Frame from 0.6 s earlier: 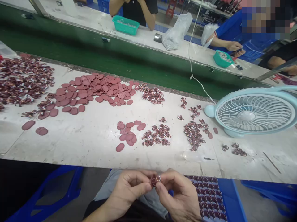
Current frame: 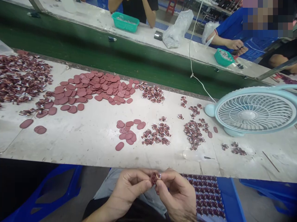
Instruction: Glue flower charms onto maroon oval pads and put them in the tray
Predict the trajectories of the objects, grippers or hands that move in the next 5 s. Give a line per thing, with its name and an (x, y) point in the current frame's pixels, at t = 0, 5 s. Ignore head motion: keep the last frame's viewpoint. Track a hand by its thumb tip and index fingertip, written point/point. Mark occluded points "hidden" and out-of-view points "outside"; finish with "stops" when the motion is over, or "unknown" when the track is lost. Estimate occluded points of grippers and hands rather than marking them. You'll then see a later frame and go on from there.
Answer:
maroon oval pad: (120, 146) (157, 175)
left hand: (152, 183)/(151, 185) (155, 173)/(159, 170)

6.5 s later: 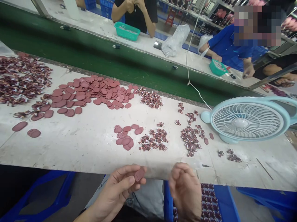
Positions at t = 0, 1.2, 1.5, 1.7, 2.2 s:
maroon oval pad: (139, 175) (147, 182) (147, 183) (148, 182) (148, 180)
left hand: (136, 174)/(138, 167) (144, 185)/(145, 176) (146, 187)/(145, 184) (147, 185)/(146, 188) (146, 184)/(145, 187)
right hand: (181, 167)/(175, 162) (149, 187)/(148, 182) (149, 188)/(148, 184) (149, 185)/(148, 182) (150, 182)/(150, 179)

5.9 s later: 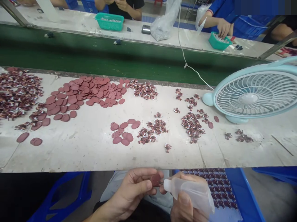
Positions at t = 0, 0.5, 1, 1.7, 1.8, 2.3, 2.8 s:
clear plastic glue bottle: hidden hidden (198, 183) (192, 152) stops
maroon oval pad: (155, 179) (155, 179) (154, 178) (146, 173) (145, 173) (145, 171) (152, 178)
metal flower charm: (168, 147) (168, 147) (168, 147) (168, 147) (168, 147) (165, 169) (157, 176)
left hand: (155, 182)/(156, 171) (153, 182)/(155, 172) (152, 181)/(154, 171) (144, 173)/(147, 166) (143, 173)/(146, 166) (143, 173)/(146, 165) (152, 184)/(148, 179)

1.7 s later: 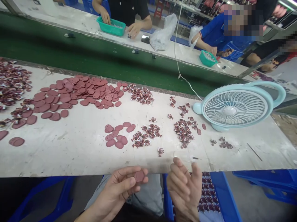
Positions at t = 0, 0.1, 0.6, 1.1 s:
maroon oval pad: (139, 176) (138, 176) (138, 175) (145, 181)
metal flower charm: (161, 152) (161, 152) (158, 172) (150, 179)
left hand: (138, 176)/(140, 169) (137, 176)/(139, 169) (137, 176)/(139, 168) (145, 186)/(141, 182)
right hand: (188, 164)/(176, 161) (163, 165)/(159, 158) (156, 172)/(153, 170) (146, 186)/(146, 181)

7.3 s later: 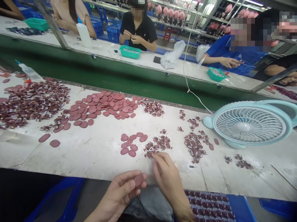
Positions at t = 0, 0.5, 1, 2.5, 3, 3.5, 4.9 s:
clear plastic glue bottle: (182, 165) (182, 165) (182, 165) (182, 165) (182, 165) (182, 165) (189, 202)
maroon oval pad: (138, 180) (140, 180) (150, 188) outside outside hidden hidden
metal flower charm: (151, 155) (157, 168) (154, 187) outside outside hidden hidden
maroon oval pad: hidden hidden (132, 154) (132, 154) (135, 164) (139, 179) (158, 194)
left hand: (138, 179)/(139, 173) (138, 181)/(140, 172) (148, 193)/(148, 183) unknown
right hand: (155, 164)/(150, 158) (157, 173)/(152, 170) (153, 195)/(149, 188) outside outside (215, 221)/(209, 221) (181, 196)/(183, 188)

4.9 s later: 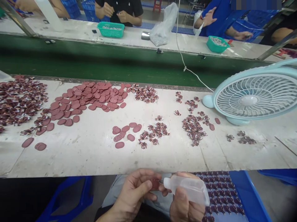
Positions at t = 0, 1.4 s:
right hand: (178, 184)/(181, 174) (173, 191)/(179, 177)

